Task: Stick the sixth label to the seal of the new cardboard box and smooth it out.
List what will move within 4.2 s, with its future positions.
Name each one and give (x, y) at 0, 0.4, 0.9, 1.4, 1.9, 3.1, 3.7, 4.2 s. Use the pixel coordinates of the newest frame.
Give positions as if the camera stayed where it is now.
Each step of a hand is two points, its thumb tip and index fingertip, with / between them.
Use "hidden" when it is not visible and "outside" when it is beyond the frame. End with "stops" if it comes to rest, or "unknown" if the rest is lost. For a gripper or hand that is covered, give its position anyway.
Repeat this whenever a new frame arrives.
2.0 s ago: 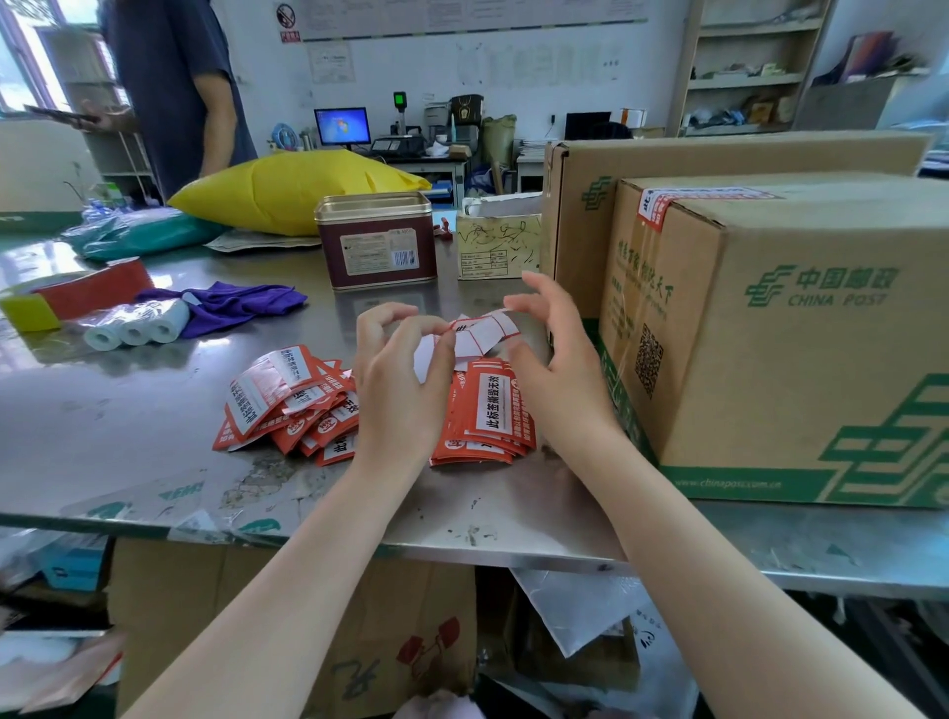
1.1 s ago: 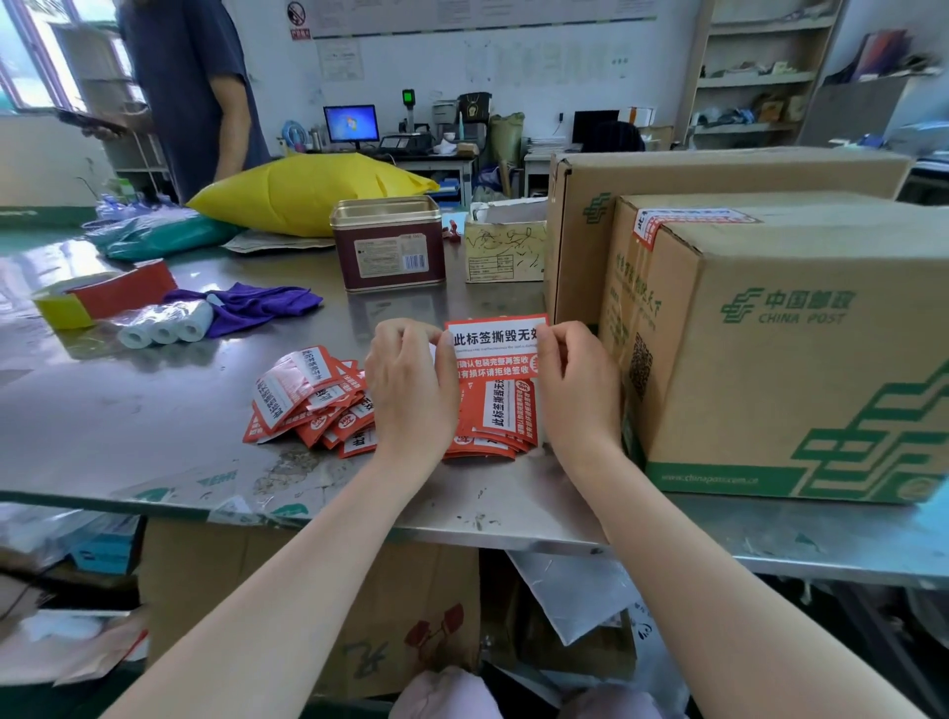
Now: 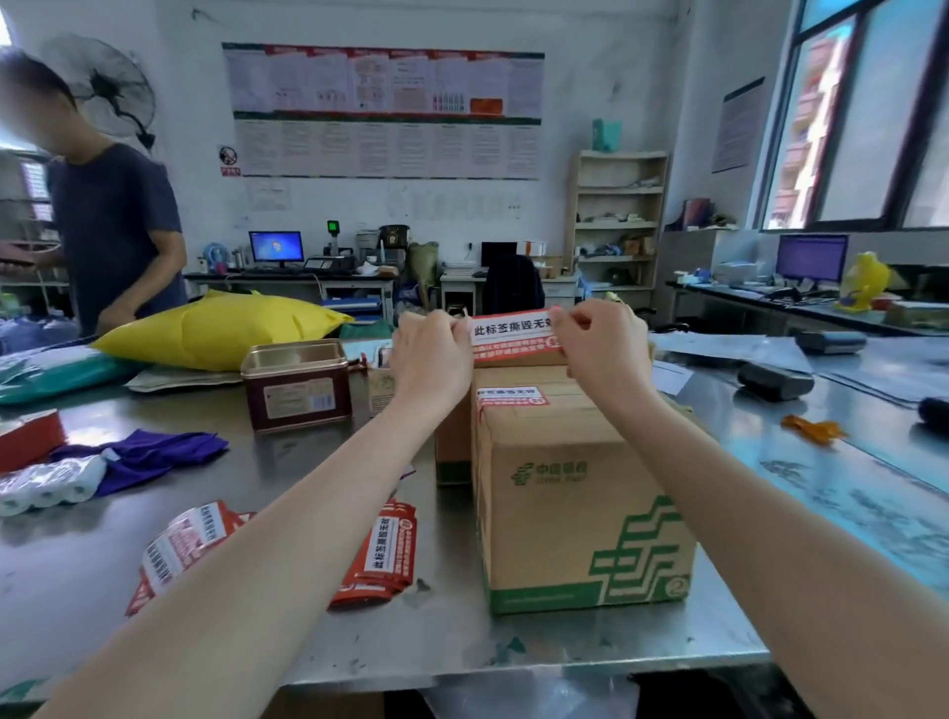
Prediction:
red and white seal label: (513, 334) (561, 378) (574, 382) (572, 385) (582, 388) (588, 395) (594, 394) (566, 397)
left hand: (461, 314)/(455, 339) (519, 356)/(502, 390) (525, 382)/(531, 390) (527, 382)/(533, 387) (570, 388)/(550, 419) (618, 421)/(581, 389) (616, 430)/(604, 399) (563, 401)/(556, 407)
right hand: (557, 300)/(569, 349) (596, 347)/(601, 378) (605, 351)/(605, 377) (600, 356)/(601, 379) (599, 363)/(603, 387) (658, 355)/(641, 367) (641, 358)/(624, 373) (616, 400)/(580, 403)

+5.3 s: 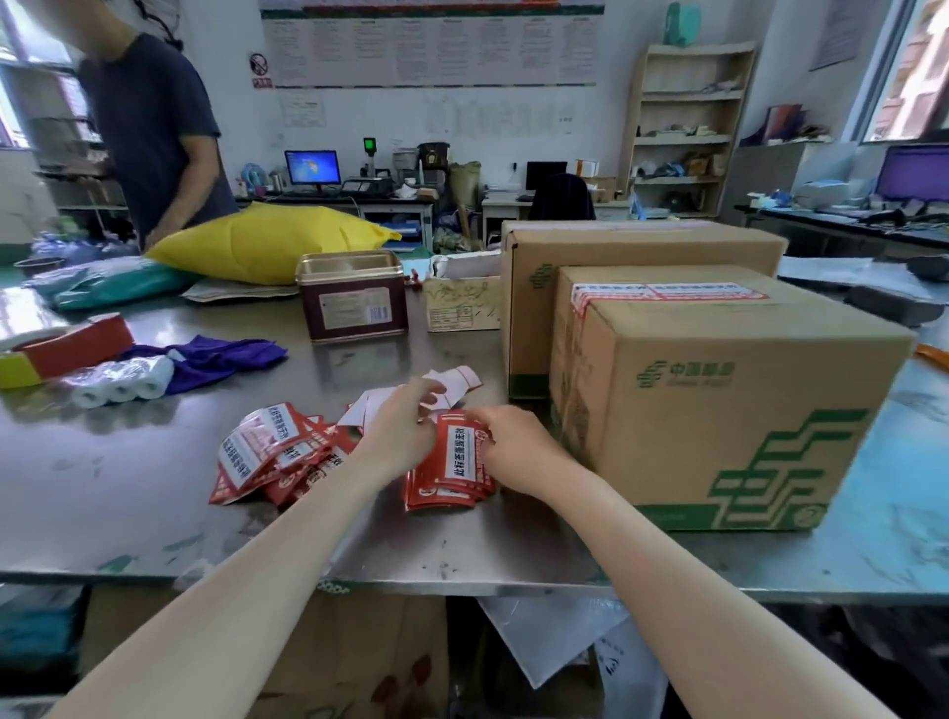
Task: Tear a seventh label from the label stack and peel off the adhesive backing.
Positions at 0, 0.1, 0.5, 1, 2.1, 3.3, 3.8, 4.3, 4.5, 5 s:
red and white seal label: (463, 452) (461, 450) (457, 461) (455, 422) (446, 410) (467, 403) (468, 395) (486, 399) (490, 404) (484, 412)
left hand: (422, 421)/(442, 393) (430, 428)/(447, 409) (430, 422)/(445, 408) (447, 406)/(456, 412) (439, 407)/(455, 412) (452, 409)/(457, 411) (436, 391)/(434, 376) (440, 398)/(452, 410) (449, 409)/(459, 423) (462, 422)/(471, 432)
right hand: (470, 434)/(453, 429) (452, 441)/(450, 424) (444, 441)/(458, 411) (484, 393)/(480, 393) (443, 414)/(452, 430) (475, 391)/(470, 407) (500, 390)/(497, 378) (518, 388)/(508, 385) (521, 382)/(516, 378) (520, 381)/(512, 374)

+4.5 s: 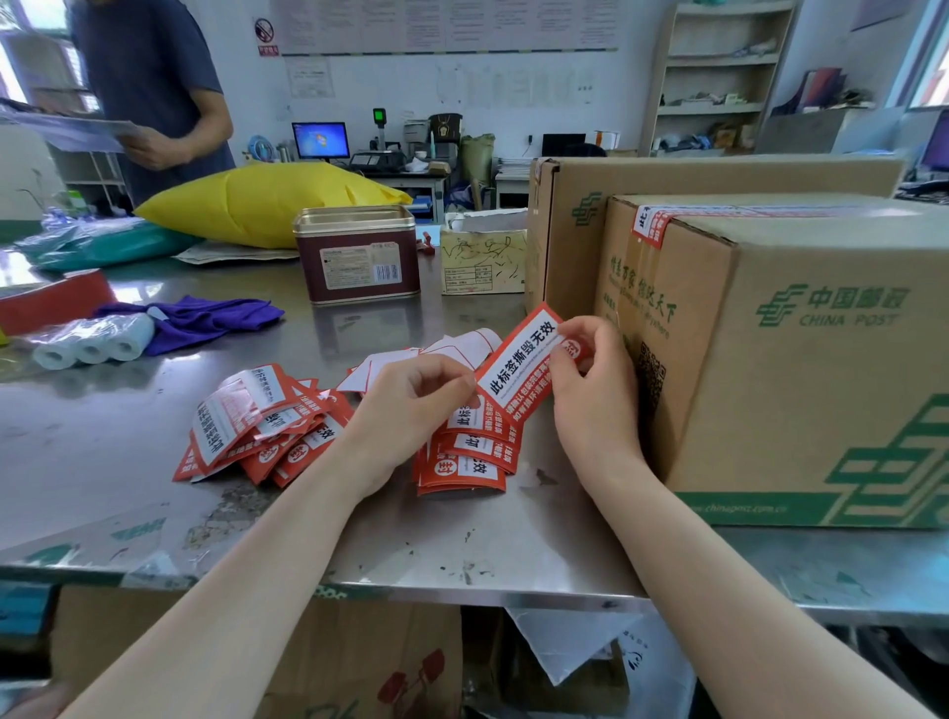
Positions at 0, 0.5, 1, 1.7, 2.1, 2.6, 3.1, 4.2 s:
red and white seal label: (525, 363) (518, 373) (510, 376) (510, 336) (495, 349) (477, 373) stops
left hand: (474, 368)/(486, 386) (491, 385)/(502, 397) (489, 384)/(501, 397) (467, 362)/(479, 381) (468, 362)/(485, 373) stops
right hand: (565, 336)/(558, 331) (564, 334)/(554, 326) (538, 337)/(534, 342) (547, 323)/(562, 293) (481, 366)/(478, 353) (486, 368)/(475, 362) stops

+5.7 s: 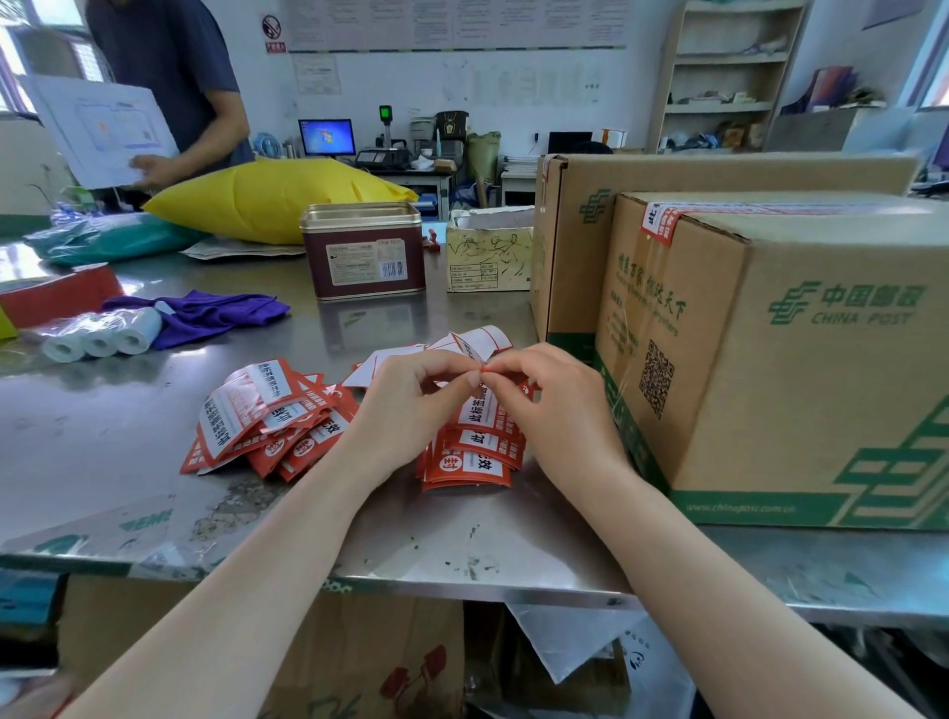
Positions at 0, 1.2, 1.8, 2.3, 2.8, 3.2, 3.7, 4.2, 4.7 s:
red and white seal label: (483, 368) (508, 351) (490, 362) (490, 362) (540, 312) (509, 335) (479, 354) (487, 349) (495, 338)
white label backing paper: hidden (477, 368) (459, 371) (445, 360) (420, 339) (412, 361) hidden hidden hidden
left hand: (476, 367)/(495, 367) (469, 352)/(476, 367) (427, 354)/(461, 369) (424, 348)/(444, 366) (404, 331)/(402, 312) (407, 342)/(393, 316) (459, 352)/(462, 331) (435, 322)/(449, 330) (446, 324)/(456, 322)
right hand: (486, 367)/(479, 363) (501, 349)/(491, 362) (495, 343)/(484, 357) (526, 320)/(497, 334) (566, 314)/(556, 292) (540, 323)/(528, 314) (507, 344)/(488, 359) (538, 333)/(544, 310) (546, 324)/(528, 334)

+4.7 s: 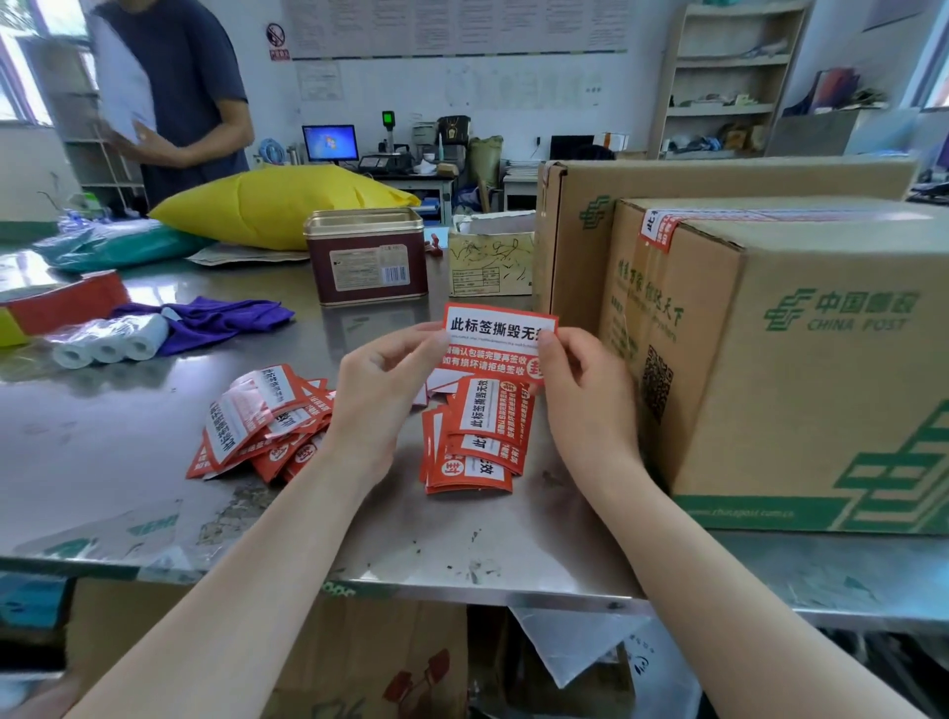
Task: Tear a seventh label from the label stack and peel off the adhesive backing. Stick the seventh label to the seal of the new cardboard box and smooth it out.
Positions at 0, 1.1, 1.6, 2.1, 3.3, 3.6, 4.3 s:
red and white seal label: (497, 344) outside outside (941, 195) (928, 217) stops
left hand: (448, 330)/(458, 328) (636, 22)/(671, 54) (898, 127)/(909, 124) (864, 176)/(860, 156) (934, 195)/(922, 203) stops
right hand: (546, 330)/(529, 340) outside outside outside (945, 231)/(939, 284) outside outside/(947, 239)

